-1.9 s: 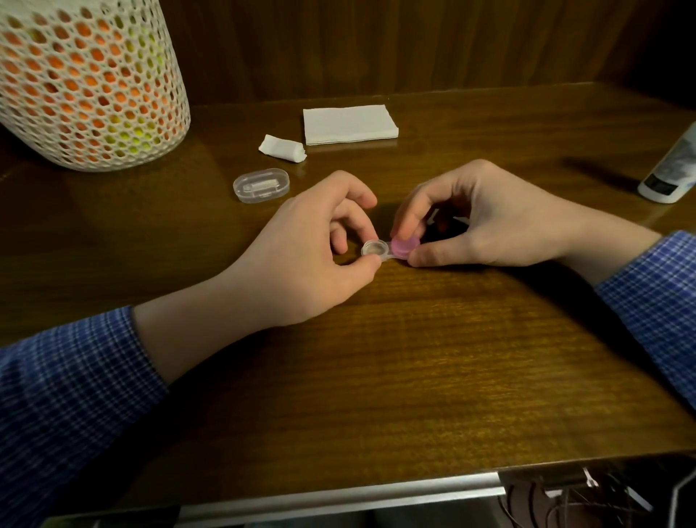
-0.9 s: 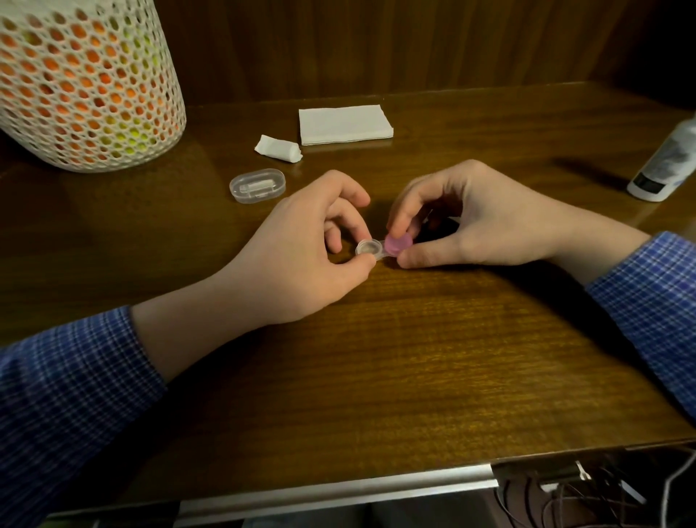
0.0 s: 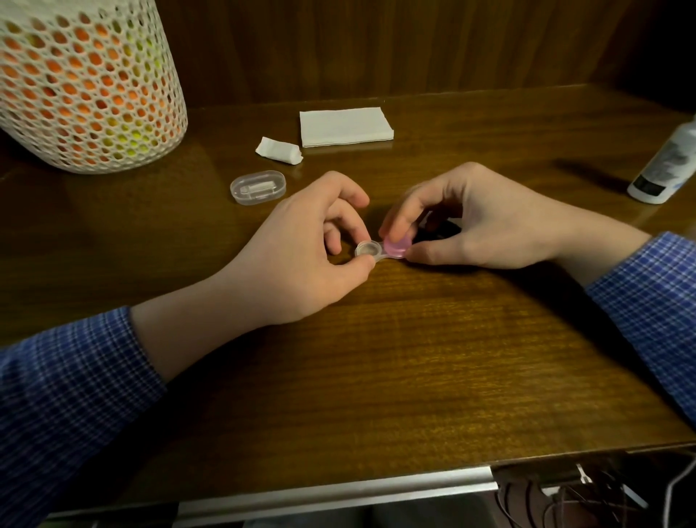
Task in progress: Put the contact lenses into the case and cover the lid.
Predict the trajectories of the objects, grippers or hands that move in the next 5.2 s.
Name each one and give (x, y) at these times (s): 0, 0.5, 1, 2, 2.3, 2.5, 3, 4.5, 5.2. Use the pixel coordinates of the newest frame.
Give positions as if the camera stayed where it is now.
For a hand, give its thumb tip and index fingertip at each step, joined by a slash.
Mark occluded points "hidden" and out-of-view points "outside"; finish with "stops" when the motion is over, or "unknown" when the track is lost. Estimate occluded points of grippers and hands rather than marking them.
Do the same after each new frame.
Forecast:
right hand: (405, 256)/(388, 243) (401, 256)/(386, 242) (396, 260)/(384, 245) (393, 260)/(385, 245) (398, 258)/(386, 246) (388, 259)/(387, 249) (389, 259)/(391, 252) (394, 262)/(393, 254) (388, 260)/(394, 255)

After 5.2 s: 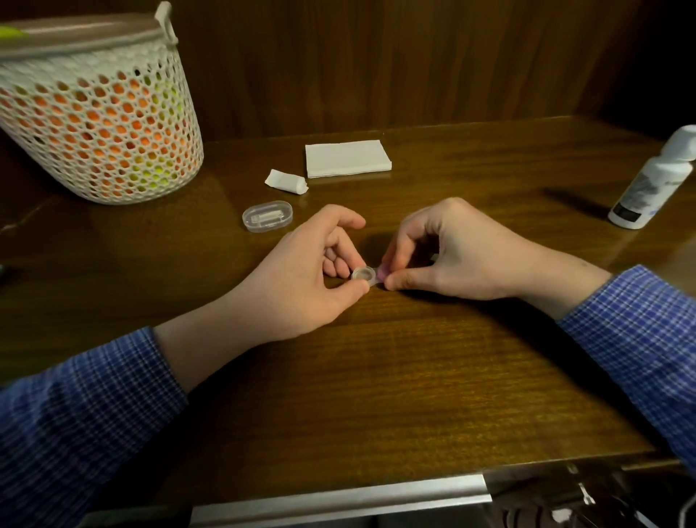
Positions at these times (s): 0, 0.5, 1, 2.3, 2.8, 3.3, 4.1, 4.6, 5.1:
clear two-well contact lens case: (376, 275) (376, 276) (365, 277) (288, 299) (277, 297) (338, 281) stops
pink round screw cap: (385, 271) (383, 264) (356, 267) (274, 300) (263, 298) (323, 281) stops
pink round screw cap: hidden hidden hidden (286, 247) (294, 249) (377, 231) (345, 272) stops
left hand: (373, 285)/(370, 221) (355, 295)/(367, 219) (364, 284)/(357, 223) (295, 310)/(289, 304) (282, 305)/(278, 302) (339, 288)/(336, 287) (335, 288)/(340, 283) stops
right hand: (385, 283)/(390, 279) (389, 276)/(391, 262) (366, 303)/(355, 235) (345, 242)/(341, 219) (292, 250)/(284, 224) (384, 242)/(378, 226) (356, 287)/(353, 278) (355, 289)/(344, 275) (348, 291)/(347, 281)

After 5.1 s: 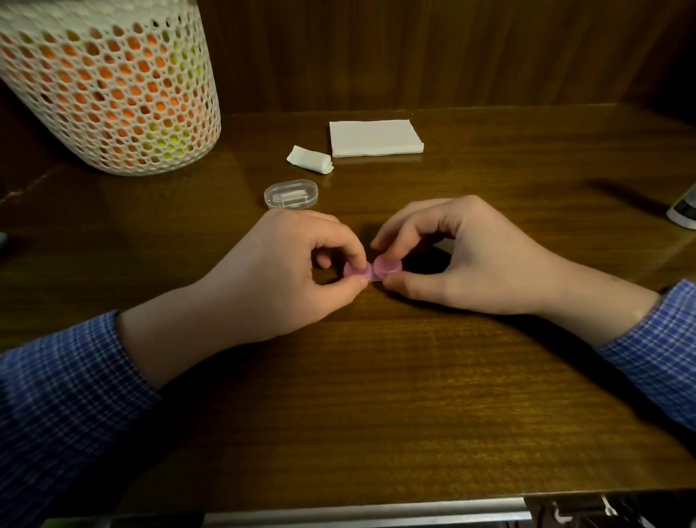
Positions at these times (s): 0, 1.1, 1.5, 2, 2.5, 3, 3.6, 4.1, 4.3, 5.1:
clear oval hinged box: (291, 196) (291, 196) (291, 196) (291, 196) (291, 196) (291, 196) (291, 196) (291, 196) (291, 195) (368, 202)
left hand: (366, 281)/(375, 269) (366, 279)/(371, 269) (366, 279)/(373, 270) (368, 278)/(378, 270) (368, 278)/(377, 270) (366, 276)/(376, 268) (368, 276)/(376, 263) (285, 207)/(271, 149) (299, 218)/(303, 183) (379, 211)/(372, 183)
right hand: (383, 283)/(381, 271) (394, 282)/(386, 274) (392, 283)/(385, 278) (391, 284)/(385, 276) (391, 284)/(385, 276) (389, 284)/(383, 278) (374, 279)/(373, 278) (373, 268)/(384, 268) (394, 227)/(394, 227) (396, 206)/(381, 187)

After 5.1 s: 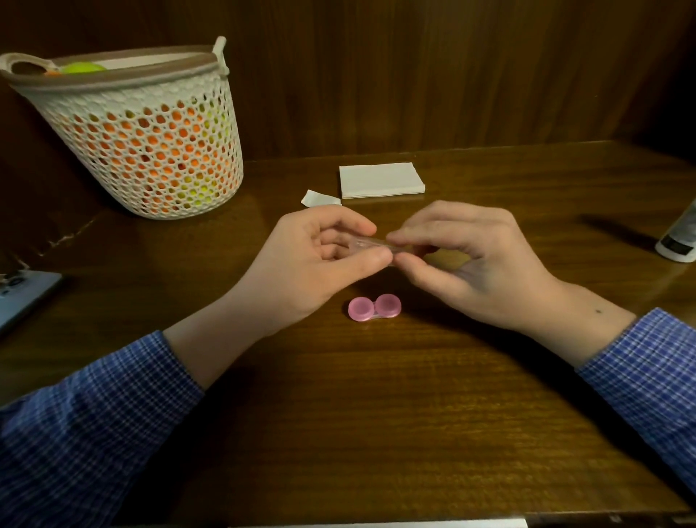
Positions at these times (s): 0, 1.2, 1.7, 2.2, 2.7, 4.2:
clear two-well contact lens case: (374, 310) (374, 310) (374, 310) (374, 274) (369, 270) (375, 280)
pink round screw cap: (361, 308) (361, 308) (361, 308) (361, 269) (357, 266) (363, 279)
pink round screw cap: (387, 305) (387, 305) (387, 305) (387, 272) (382, 269) (388, 275)
clear oval hinged box: (372, 247) (371, 245) (351, 232) (350, 256) (366, 265) (372, 272)
left hand: (381, 255)/(376, 229) (380, 262)/(364, 234) (339, 247)/(334, 196) (346, 278)/(340, 217) (362, 284)/(356, 224) (360, 275)/(365, 253)
right hand: (396, 250)/(383, 233) (395, 248)/(390, 241) (417, 218)/(415, 226) (397, 277)/(382, 262) (391, 266)/(377, 257) (389, 267)/(385, 258)

